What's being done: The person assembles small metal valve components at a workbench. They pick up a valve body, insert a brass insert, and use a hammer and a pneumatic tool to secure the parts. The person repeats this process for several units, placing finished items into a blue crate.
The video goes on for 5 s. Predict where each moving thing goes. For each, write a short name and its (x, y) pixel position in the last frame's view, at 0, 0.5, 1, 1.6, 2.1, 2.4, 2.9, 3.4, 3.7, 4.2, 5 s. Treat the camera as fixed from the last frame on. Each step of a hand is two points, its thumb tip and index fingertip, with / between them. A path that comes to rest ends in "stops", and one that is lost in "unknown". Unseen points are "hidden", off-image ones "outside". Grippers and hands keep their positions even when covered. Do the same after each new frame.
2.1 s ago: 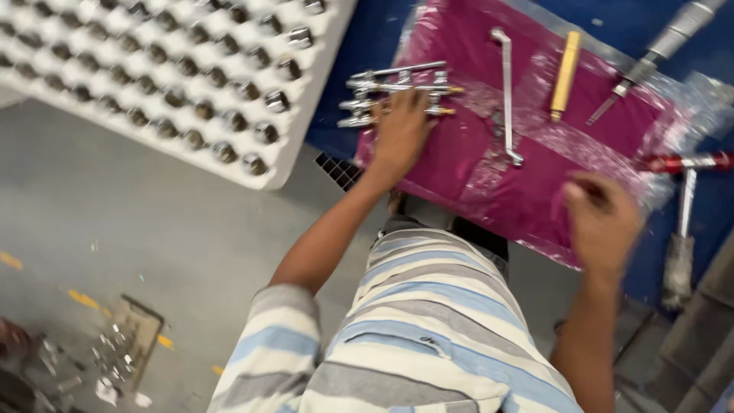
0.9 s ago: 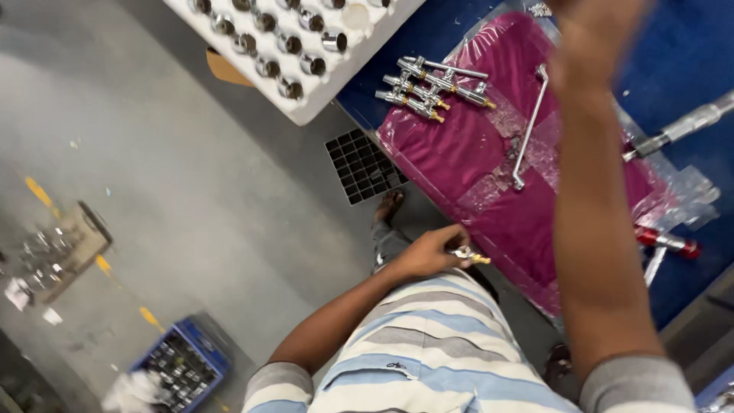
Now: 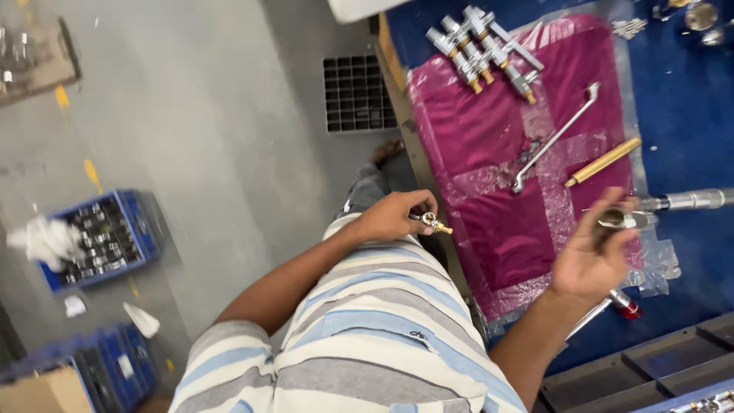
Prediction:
chrome valve body with brass stem: (430, 221) (485, 153) (493, 258) (490, 306) (516, 233) (514, 225) (503, 245) (504, 248) (506, 238) (495, 245) hidden
chrome lever tap handle: (619, 219) (481, 233) (473, 287) (482, 319) (489, 247) (488, 244) (473, 265) (487, 263) (484, 254) (481, 256) (485, 262)
brass punch rod: (603, 162) (603, 162) (603, 162) (603, 162) (603, 162) (603, 162) (603, 162) (603, 162) (616, 165) (575, 214) (518, 235)
red-headed mallet: (596, 312) (596, 312) (596, 312) (596, 312) (596, 312) (596, 312) (596, 312) (596, 312) (596, 312) (596, 312) (574, 334)
left hand: (430, 231)/(431, 214) (466, 152)/(499, 146) (480, 250)/(506, 257) (484, 311)/(495, 299) (496, 251)/(528, 238) (493, 236)/(520, 233) (489, 243)/(516, 252) (496, 252)/(515, 256) (546, 198)/(563, 169) (527, 236)/(542, 228) (514, 250)/(497, 249)
right hand: (639, 234)/(635, 205) (479, 240)/(488, 230) (485, 293)/(493, 282) (486, 322)/(500, 312) (483, 244)/(523, 245) (483, 237)/(525, 238) (494, 275)/(491, 265) (484, 265)/(503, 271) (479, 252)/(506, 251) (480, 253)/(503, 251) (523, 342)/(522, 346)

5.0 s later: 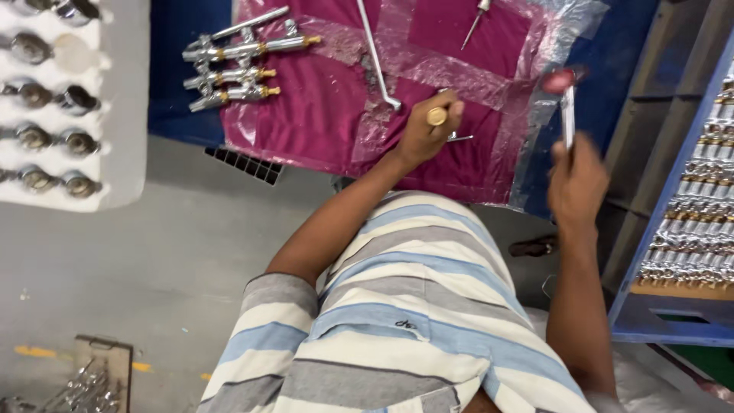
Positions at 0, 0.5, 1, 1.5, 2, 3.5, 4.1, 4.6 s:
chrome valve body with brass stem: hidden hidden hidden (445, 107) hidden (430, 111) (435, 104) hidden
chrome lever tap handle: (458, 137) (458, 141) (459, 145) (450, 141) (450, 141) (453, 116) (437, 127) (424, 77)
brass punch rod: (437, 117) (441, 111) (433, 119) (404, 109) (437, 87) outside stops
red-headed mallet: (569, 128) (492, 186) (502, 189) (512, 209) (545, 125) (559, 123) stops
pneumatic screwdriver: (482, 9) (482, 9) (482, 9) (482, 9) (482, 9) (482, 9) (482, 9) outside
left hand: (461, 106)/(452, 120) (466, 102)/(459, 117) (461, 107)/(456, 122) (438, 104)/(440, 122) (460, 89)/(458, 105) (421, 122)/(428, 105) (431, 125)/(448, 101) (429, 62)/(449, 60)
right hand: (555, 151)/(560, 152) (486, 197)/(495, 184) (493, 208)/(494, 204) (500, 222)/(511, 200) (485, 152)/(517, 126) (458, 126)/(459, 109) (422, 144)/(449, 118) outside

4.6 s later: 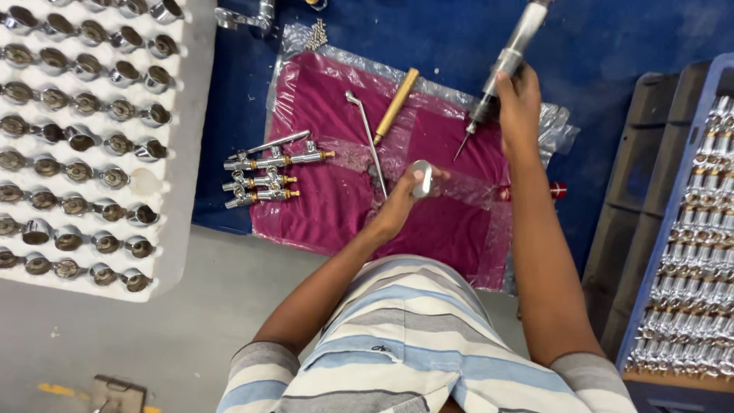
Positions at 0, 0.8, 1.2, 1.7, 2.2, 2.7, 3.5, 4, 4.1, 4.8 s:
chrome valve body with brass stem: hidden hidden hidden hidden hidden (398, 233) (461, 221) outside outside hidden
chrome lever tap handle: (421, 179) (458, 253) (464, 256) (465, 263) (469, 264) (402, 239) (469, 226) outside outside hidden
pneumatic screwdriver: (508, 63) (474, 340) (487, 328) (493, 321) (509, 325) (519, 276) (501, 33) stops
left hand: (423, 173)/(441, 167) (453, 225)/(461, 243) (457, 228)/(466, 244) (459, 234)/(467, 251) (461, 237)/(471, 254) (394, 221)/(411, 223) (448, 219)/(461, 212) (554, 97)/(559, 75) (515, 116)/(518, 105) (460, 253)/(466, 245)
right hand: (501, 72)/(514, 60) (455, 311)/(469, 306) (459, 302)/(473, 296) (460, 292)/(471, 291) (468, 289)/(476, 289) (468, 230)/(477, 237) (485, 217)/(476, 202) outside outside (727, 191)/(733, 180)

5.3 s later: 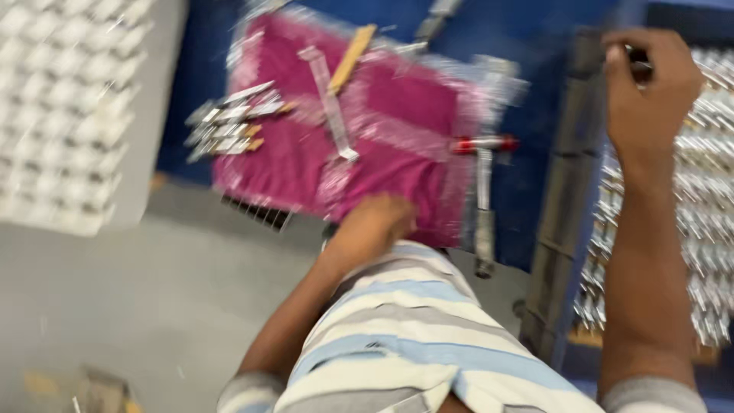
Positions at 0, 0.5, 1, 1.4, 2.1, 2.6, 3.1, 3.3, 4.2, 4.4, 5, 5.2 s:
chrome valve body with brass stem: (268, 109) (284, 150) (301, 194) (293, 206) (295, 185) (356, 207) (376, 218) (373, 217) (343, 176) (355, 176) (363, 170) (364, 172)
chrome lever tap handle: hidden hidden (139, 66) (139, 78) (292, 24) (402, 219) (410, 220) (405, 216) (353, 193) (359, 191) (381, 191) (383, 190)
left hand: (401, 224)/(407, 214) (293, 83)/(292, 61) (307, 208)/(305, 176) (297, 221)/(298, 193) (300, 194)/(301, 175) (350, 213)/(355, 195) (374, 223)/(375, 210) (369, 219)/(371, 209) (335, 174)/(352, 174) (343, 169)/(359, 172) (356, 166)/(369, 170) (360, 171)/(370, 173)
right hand: (603, 67)/(598, 56) (246, 75)/(237, 61) (152, 83)/(134, 61) (155, 92)/(127, 70) (281, 49)/(280, 27) (403, 227)/(406, 213) (415, 226)/(413, 212) (409, 222)/(405, 209) (343, 207)/(358, 187) (357, 201)/(370, 184) (373, 203)/(385, 179) (375, 202)/(387, 176)

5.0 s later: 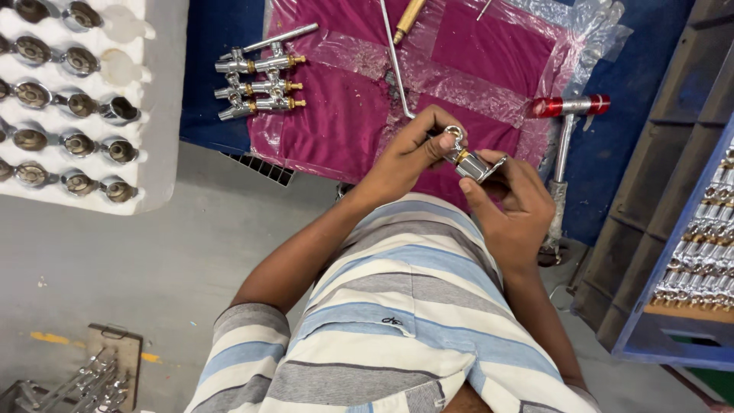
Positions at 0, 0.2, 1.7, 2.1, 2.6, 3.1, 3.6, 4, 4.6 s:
red-headed mallet: (562, 158) (562, 158) (562, 158) (571, 119) (502, 170) (504, 169) (566, 163) stops
chrome valve body with brass stem: (454, 140) (458, 144) (469, 109) hidden hidden hidden (483, 110) (490, 126) (484, 135)
chrome lever tap handle: (477, 168) (481, 167) (481, 119) (477, 110) (482, 98) (480, 95) (489, 126) (480, 146) (474, 149)
left hand: (450, 137)/(458, 140) (458, 144)/(461, 143) (467, 110)/(482, 92) (471, 130)/(479, 103) (476, 123)/(482, 96) (475, 122)/(480, 94) (472, 142)/(487, 109) (473, 159)/(485, 109) (472, 162)/(479, 121)
right hand: (465, 182)/(483, 153) (469, 180)/(488, 150) (464, 130)/(490, 113) (507, 146)/(534, 120) (501, 183)/(496, 179) (490, 177)/(486, 172) (541, 155)/(567, 133) (476, 158)/(488, 143) (482, 156)/(484, 144)

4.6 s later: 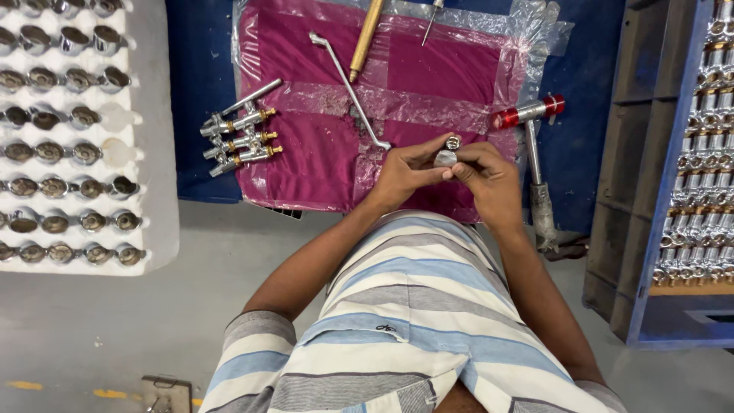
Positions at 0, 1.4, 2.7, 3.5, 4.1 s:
red-headed mallet: (534, 163) (501, 147) hidden (554, 116) (554, 116)
pneumatic screwdriver: (436, 9) (436, 9) outside (548, 226) (561, 240)
chrome valve body with brass stem: (453, 145) hidden (370, 112) hidden hidden
chrome lever tap handle: (446, 159) hidden (372, 107) (434, 183) (467, 182)
left hand: (447, 172)/(449, 132) (474, 134)/(465, 74) (392, 125)/(367, 89) (426, 154)/(451, 162) (462, 153)/(473, 169)
right hand: (453, 165)/(453, 153) (500, 155)/(494, 159) outside (501, 203)/(526, 194) (508, 207)/(518, 202)

